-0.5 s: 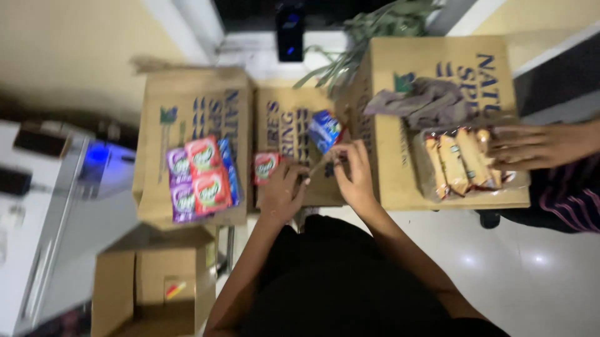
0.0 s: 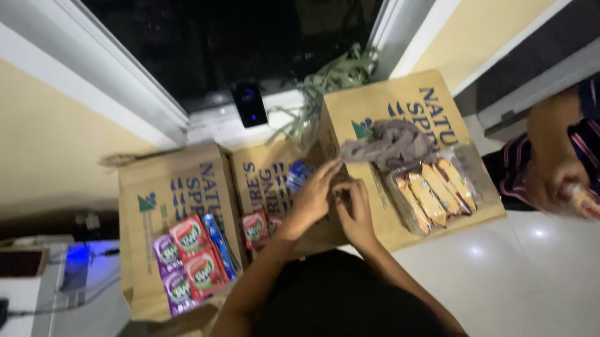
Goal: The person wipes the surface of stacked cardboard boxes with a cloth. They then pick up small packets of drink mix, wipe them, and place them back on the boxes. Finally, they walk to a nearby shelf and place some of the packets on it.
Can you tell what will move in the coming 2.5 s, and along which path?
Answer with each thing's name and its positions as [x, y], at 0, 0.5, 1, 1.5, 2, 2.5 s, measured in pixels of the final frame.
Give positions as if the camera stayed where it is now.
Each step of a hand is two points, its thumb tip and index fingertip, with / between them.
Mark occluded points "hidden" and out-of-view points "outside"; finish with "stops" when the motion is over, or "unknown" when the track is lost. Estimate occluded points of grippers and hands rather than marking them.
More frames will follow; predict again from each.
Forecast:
gray-purple cloth: [392, 145] [327, 168] [255, 228] [273, 268] [300, 223] [303, 225]
red Tang drink mix packets: [261, 228] [261, 228] [261, 228] [261, 228] [275, 227] [265, 224]
left hand: [331, 191]/[339, 165] [254, 212]/[262, 225] [244, 226]/[239, 211] [258, 256]/[259, 243] [265, 214]/[263, 208] [272, 232]/[263, 221]
right hand: [340, 201]/[338, 189] [302, 205]/[296, 185] [282, 233]/[276, 220] [286, 237]/[283, 234] [315, 216]/[303, 206] [310, 218]/[304, 206]

